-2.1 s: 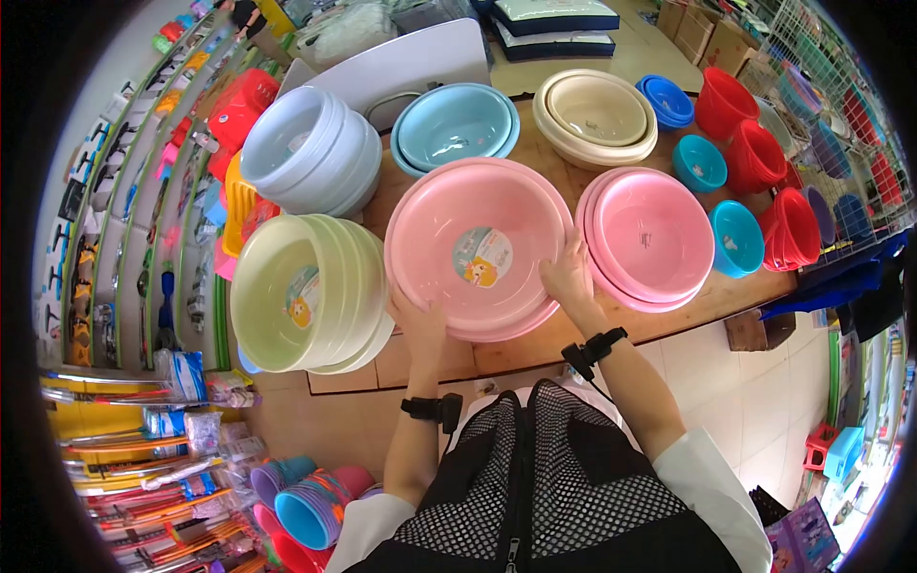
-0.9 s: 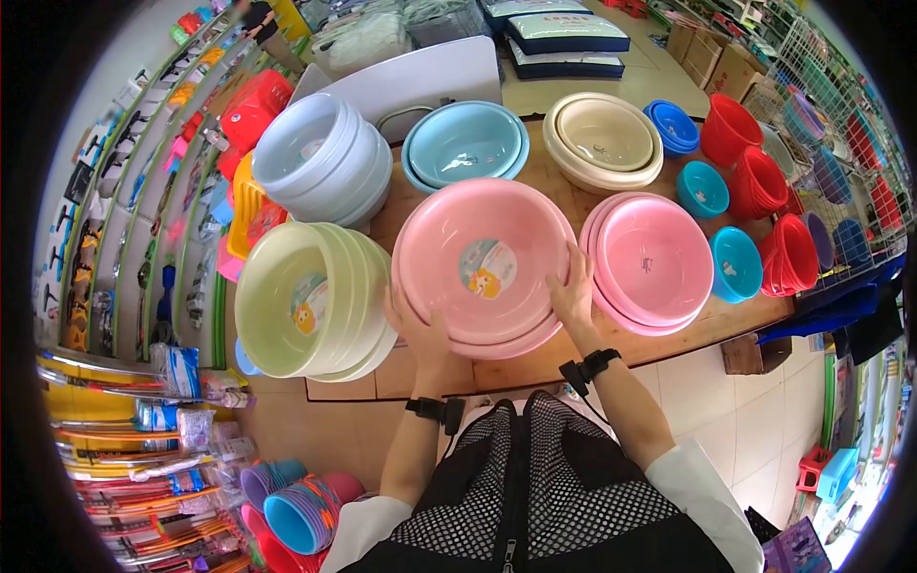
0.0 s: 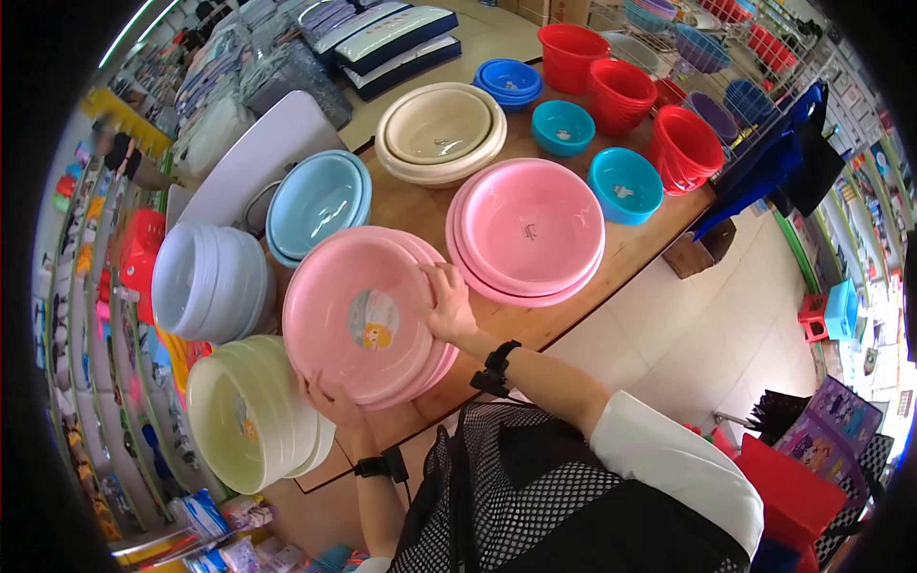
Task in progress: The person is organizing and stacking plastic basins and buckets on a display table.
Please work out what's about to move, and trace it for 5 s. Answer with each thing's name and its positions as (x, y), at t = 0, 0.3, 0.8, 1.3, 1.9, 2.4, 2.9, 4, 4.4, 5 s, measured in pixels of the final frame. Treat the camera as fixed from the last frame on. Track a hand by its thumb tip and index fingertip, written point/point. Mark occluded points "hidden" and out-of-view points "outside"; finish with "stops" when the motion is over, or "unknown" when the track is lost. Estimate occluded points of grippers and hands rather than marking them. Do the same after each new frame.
left hand: (334, 388)/(319, 369) (336, 388)/(324, 368) (338, 386)/(325, 369) (330, 387)/(320, 374) (330, 390)/(320, 383) (331, 390)/(324, 381) (450, 413)/(445, 408) (651, 224)/(650, 224) (640, 216)/(639, 215) (663, 198)/(657, 192)
right hand: (425, 304)/(426, 266) (427, 304)/(431, 263) (429, 302)/(433, 258) (422, 308)/(426, 266) (599, 477)/(600, 469) (618, 445)/(619, 442) (662, 416)/(660, 418) (721, 333)/(717, 335) (727, 220)/(721, 223) (724, 146)/(714, 159)

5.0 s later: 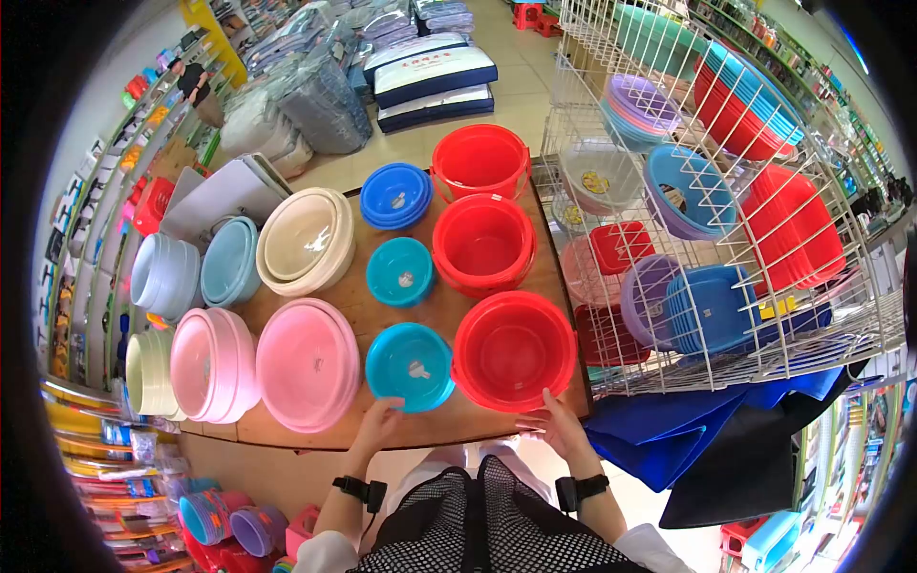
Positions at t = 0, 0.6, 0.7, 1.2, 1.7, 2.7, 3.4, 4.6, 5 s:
large single red bucket: (480, 162) (480, 162) (480, 163) (485, 161) (408, 142) (599, 343) (619, 353) (552, 348) (538, 383)
stack of small red buckets: (513, 351) (513, 351) (513, 351) (513, 351) (513, 351) (513, 351) (497, 355) (341, 189) (428, 127)
left hand: (399, 413)/(401, 402) (443, 185)/(445, 185) (447, 173)/(448, 179) (456, 164)/(458, 165) (340, 211)/(348, 198) (442, 412)/(454, 411) (480, 394)/(491, 392) (326, 252)/(339, 244) (418, 153)/(428, 157)
right hand: (548, 391)/(530, 398) (537, 388)/(540, 384) (536, 389)/(539, 386) (537, 385)/(540, 386) (554, 387)/(568, 383) (583, 438)/(582, 424) (592, 447)/(602, 429) (561, 420)/(563, 411) (553, 433)/(552, 429)

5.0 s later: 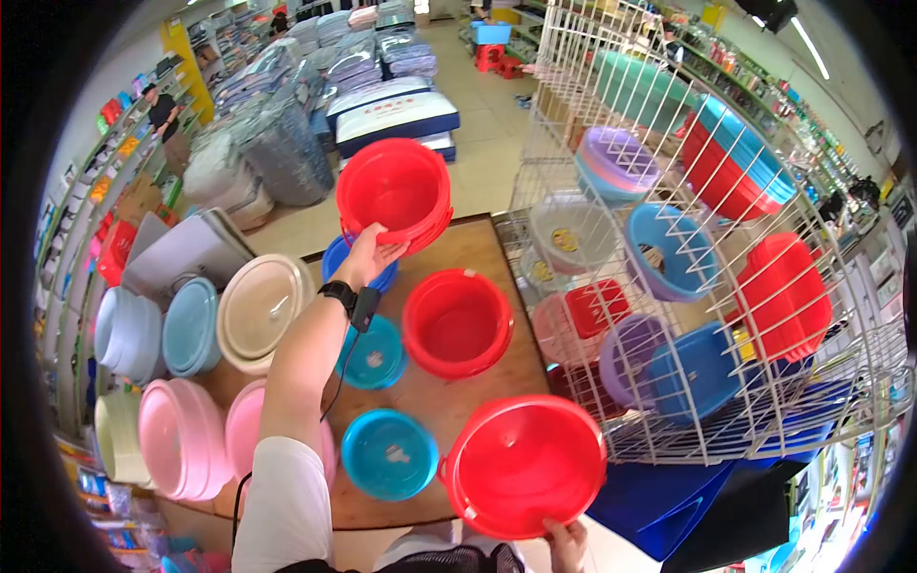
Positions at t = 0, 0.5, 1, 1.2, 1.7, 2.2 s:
large single red bucket: (526, 466) (544, 463) (539, 464) (543, 465) (536, 468) (518, 472)
stack of small red buckets: (394, 196) (436, 223) (432, 229) stops
left hand: (383, 228)/(394, 232) (423, 241)/(437, 248) (420, 245)/(430, 265) (419, 240)/(429, 266) (422, 312)/(420, 303) (417, 340)/(405, 322)

